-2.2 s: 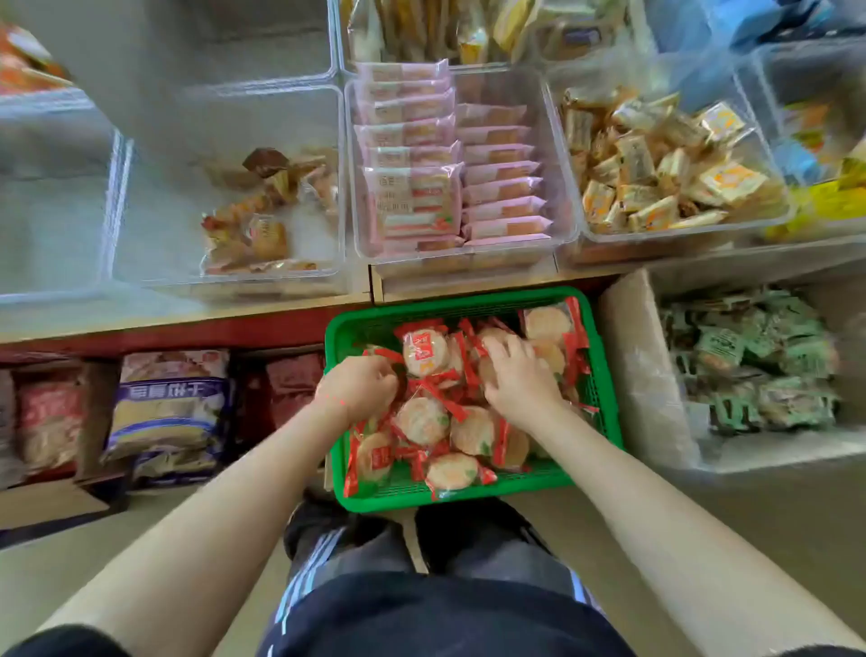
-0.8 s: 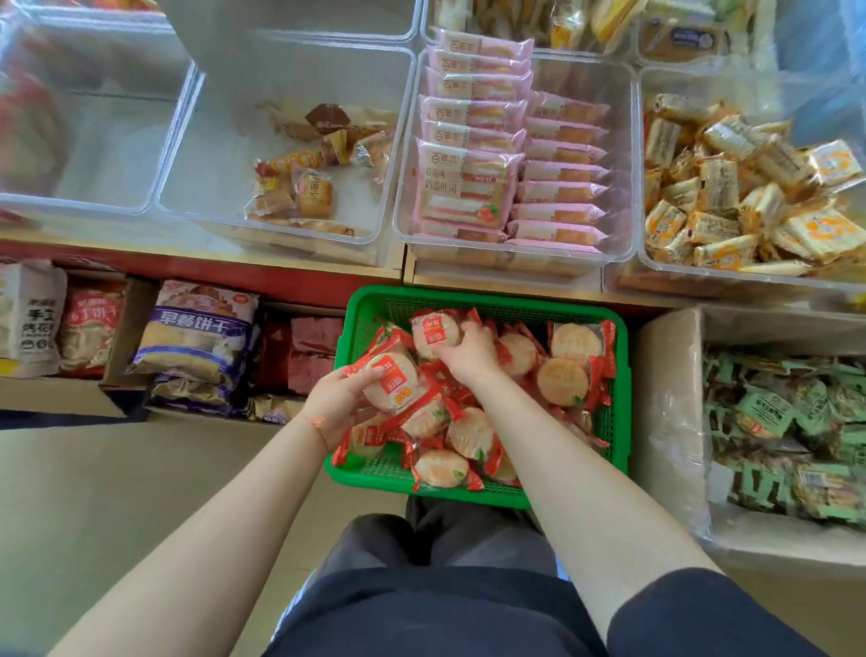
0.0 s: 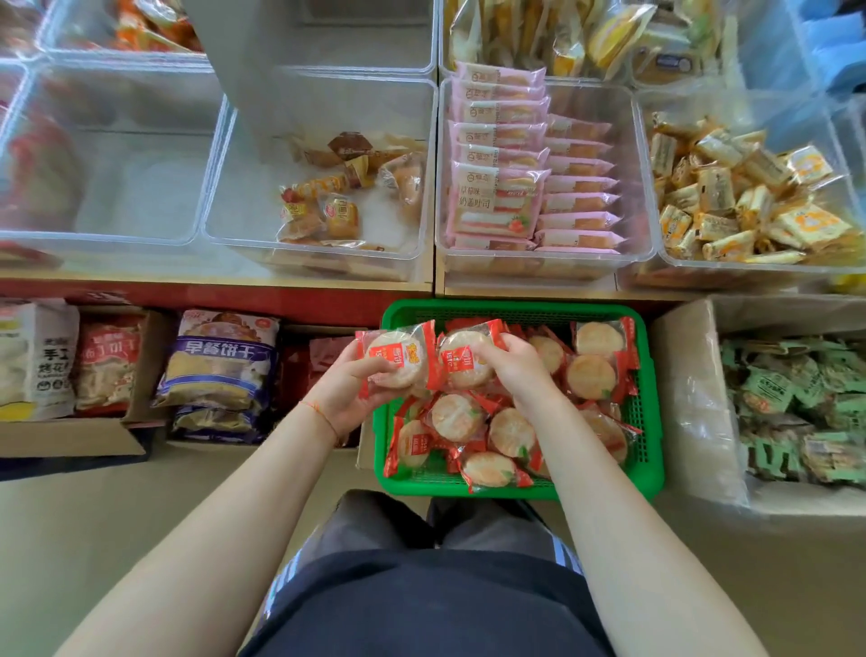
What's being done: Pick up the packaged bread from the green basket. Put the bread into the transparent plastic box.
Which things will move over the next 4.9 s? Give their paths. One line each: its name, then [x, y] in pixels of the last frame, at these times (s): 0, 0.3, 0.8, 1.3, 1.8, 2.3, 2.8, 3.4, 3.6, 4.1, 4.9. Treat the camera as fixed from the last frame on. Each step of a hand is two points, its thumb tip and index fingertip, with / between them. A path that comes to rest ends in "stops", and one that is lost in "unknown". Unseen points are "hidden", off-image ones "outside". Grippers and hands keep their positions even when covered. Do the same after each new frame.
round bread in red-edged wrapper: [398, 359] [305, 345] [54, 296] [97, 196] [91, 241] hidden hidden hidden [74, 238] stops
round bread in red-edged wrapper: [467, 358] [340, 340] [77, 245] [104, 179] [108, 197] [74, 234] [79, 227] hidden hidden hidden hidden
left hand: [397, 368]/[395, 341] [291, 333]/[286, 335] [31, 284]/[56, 266] [69, 190]/[78, 178] [50, 222]/[73, 229] [34, 221]/[68, 235] [12, 212]/[55, 223] [30, 206]/[66, 221] [13, 183]/[46, 197] [343, 318]/[351, 324] [480, 408]/[471, 354]
right hand: [472, 341]/[475, 345] [340, 317]/[339, 329] [79, 241]/[117, 234] [112, 186]/[125, 180] [104, 193]/[131, 206] [80, 227]/[86, 226] [84, 218]/[84, 224] [88, 200]/[81, 202] [100, 218]/[91, 221] [398, 347]/[405, 338] [471, 360]/[467, 366]

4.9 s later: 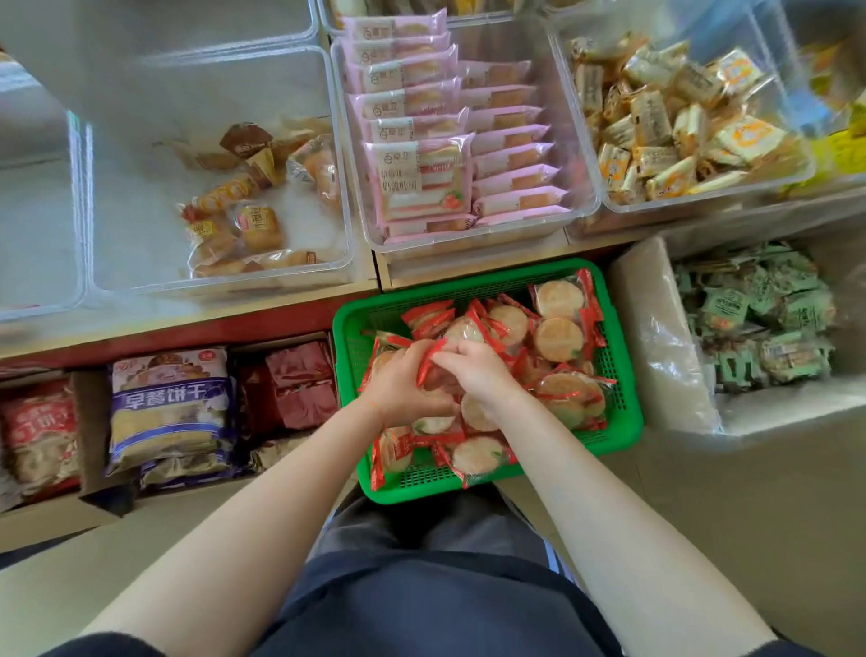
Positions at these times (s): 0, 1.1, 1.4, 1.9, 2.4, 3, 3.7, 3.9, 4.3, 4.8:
round bread in red-edged wrapper: [438, 368] [415, 357] [402, 344] [385, 367] [160, 417] outside outside outside [16, 295] outside
round bread in red-edged wrapper: hidden [462, 337] [455, 347] [463, 345] [213, 395] outside outside [14, 319] [28, 315] [28, 315]
left hand: [455, 404]/[435, 347] [394, 337]/[401, 348] [384, 323]/[390, 334] [375, 333]/[378, 340] [153, 379]/[180, 386] outside outside outside outside/[23, 296] outside
right hand: [436, 356]/[433, 362] [441, 349]/[471, 327] [475, 338]/[468, 333] [470, 328]/[470, 330] [178, 350]/[193, 355] outside outside outside/[12, 314] [15, 274]/[31, 277] [16, 287]/[30, 293]

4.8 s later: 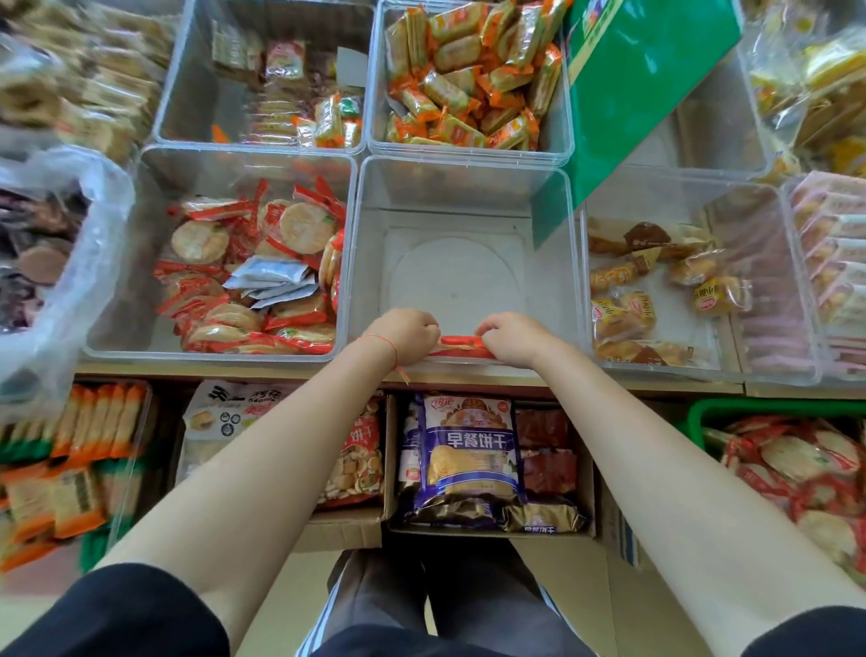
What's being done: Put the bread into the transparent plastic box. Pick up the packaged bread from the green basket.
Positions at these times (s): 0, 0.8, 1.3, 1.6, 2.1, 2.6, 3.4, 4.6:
round bread in red-edged wrapper: hidden hidden [806, 463] [802, 466] [753, 462] [730, 478] [580, 460] [441, 308]
round bread in red-edged wrapper: hidden hidden hidden hidden [821, 445] [770, 445] [698, 478] [566, 310]
left hand: [430, 328]/[436, 333] [739, 431]/[735, 441] [813, 482]/[802, 488] [791, 475]/[790, 484] [773, 459]/[756, 457] [744, 471]/[733, 475] [596, 473]/[576, 455] [434, 316]/[427, 310]
right hand: [490, 334]/[474, 336] [745, 463]/[728, 460] [838, 494]/[807, 446] [829, 472]/[825, 466] [818, 444]/[792, 449] [787, 467]/[765, 455] [700, 465]/[711, 472] [582, 302]/[593, 304]

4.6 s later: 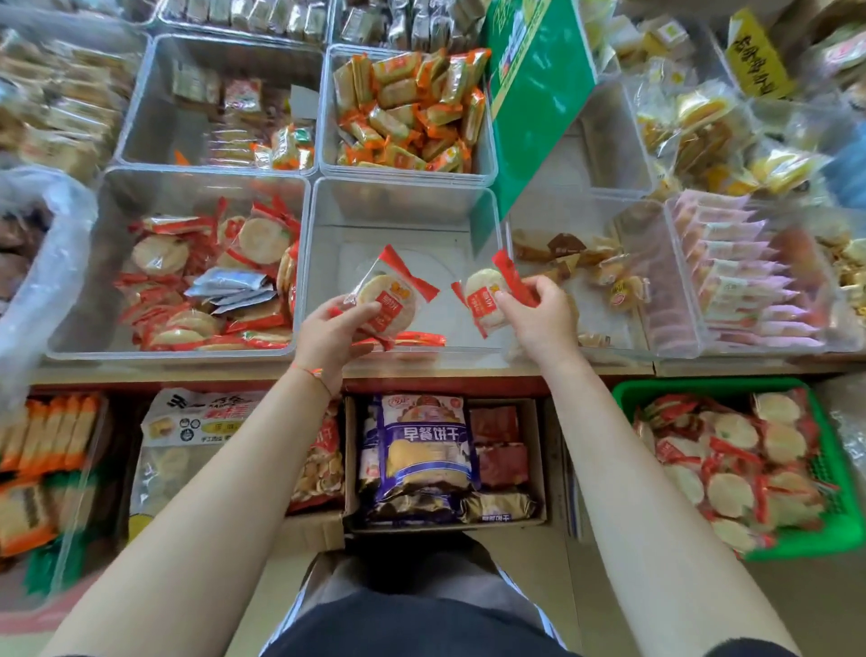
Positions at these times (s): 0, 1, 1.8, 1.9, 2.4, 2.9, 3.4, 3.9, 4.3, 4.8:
round bread in red-edged wrapper: [386, 301] [387, 289] [451, 271] [463, 275] [452, 304] [453, 341] [463, 340] stops
round bread in red-edged wrapper: [487, 295] [459, 343] [470, 346] [470, 346] [470, 346] [470, 346] hidden hidden hidden hidden
left hand: [379, 305]/[373, 301] [391, 305]/[378, 301] [415, 301]/[404, 278] [418, 314]/[416, 299] [422, 323]/[425, 327] [404, 317]/[403, 323] [423, 311]/[430, 316] [567, 397]/[571, 408] [660, 413]/[658, 419] [698, 414]/[695, 421]
right hand: [500, 289]/[510, 291] [482, 324]/[468, 332] [455, 272]/[461, 265] [466, 277]/[478, 272] [473, 303]/[450, 295] [460, 326]/[449, 332] [484, 304]/[468, 319] [608, 437]/[588, 443] [692, 429]/[681, 427] [721, 435]/[730, 407]

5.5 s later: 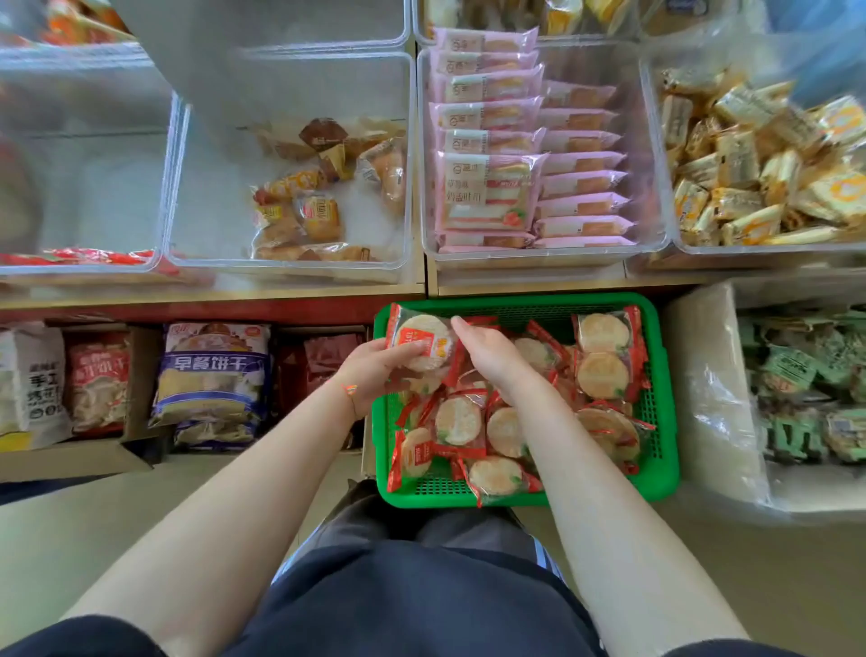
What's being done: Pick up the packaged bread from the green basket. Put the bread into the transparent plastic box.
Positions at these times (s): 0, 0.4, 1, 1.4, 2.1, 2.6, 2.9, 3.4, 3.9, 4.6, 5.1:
round bread in red-edged wrapper: [422, 341] [376, 369] [299, 385] [8, 372] outside outside [32, 246] hidden hidden [5, 251] [5, 251]
round bread in red-edged wrapper: [457, 420] [447, 446] [431, 448] [96, 374] outside [36, 199] [21, 200] [50, 228] [57, 262] [36, 241] [38, 241]
left hand: [424, 347]/[426, 350] [379, 374]/[374, 369] [298, 390]/[300, 383] outside/[22, 361] outside outside [10, 227]/[32, 229] outside outside outside [76, 250]/[98, 259]
right hand: [453, 319]/[445, 342] [454, 434]/[454, 394] [433, 422]/[439, 396] [123, 359]/[146, 348] outside/[18, 244] [47, 207]/[54, 199] [21, 202]/[33, 199] [33, 234]/[43, 229] [9, 239]/[21, 245] outside/[16, 216] [178, 303]/[168, 314]

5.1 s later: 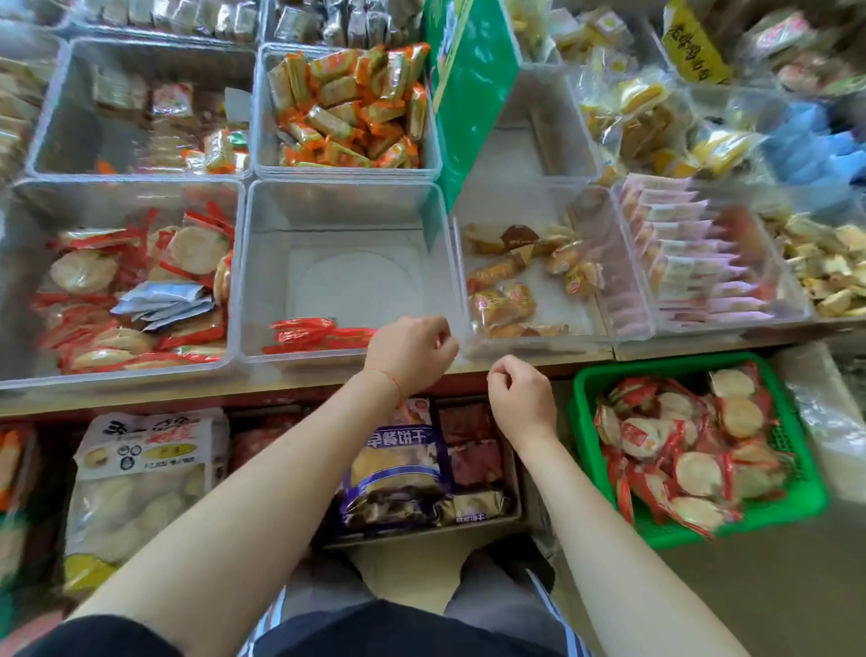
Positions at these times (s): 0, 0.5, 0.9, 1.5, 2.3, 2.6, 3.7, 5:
round bread in red-edged wrapper: [643, 436] [643, 436] [664, 439] [617, 427] [595, 393] [496, 374] [281, 298] [317, 330]
round bread in red-edged wrapper: hidden hidden hidden [659, 443] [677, 394] [558, 400] [352, 331] [357, 327]
left hand: [450, 334]/[446, 340] [667, 436]/[667, 444] [681, 435]/[670, 440] [652, 437]/[636, 428] [630, 407]/[627, 398] [507, 379]/[542, 380] [288, 307]/[264, 313] [290, 319]/[286, 333]
right hand: [502, 375]/[493, 385] [688, 446]/[689, 428] [703, 434]/[693, 425] [657, 451]/[654, 438] [686, 392]/[670, 390] [572, 405]/[556, 395] [375, 326]/[356, 316] [349, 312]/[357, 313]

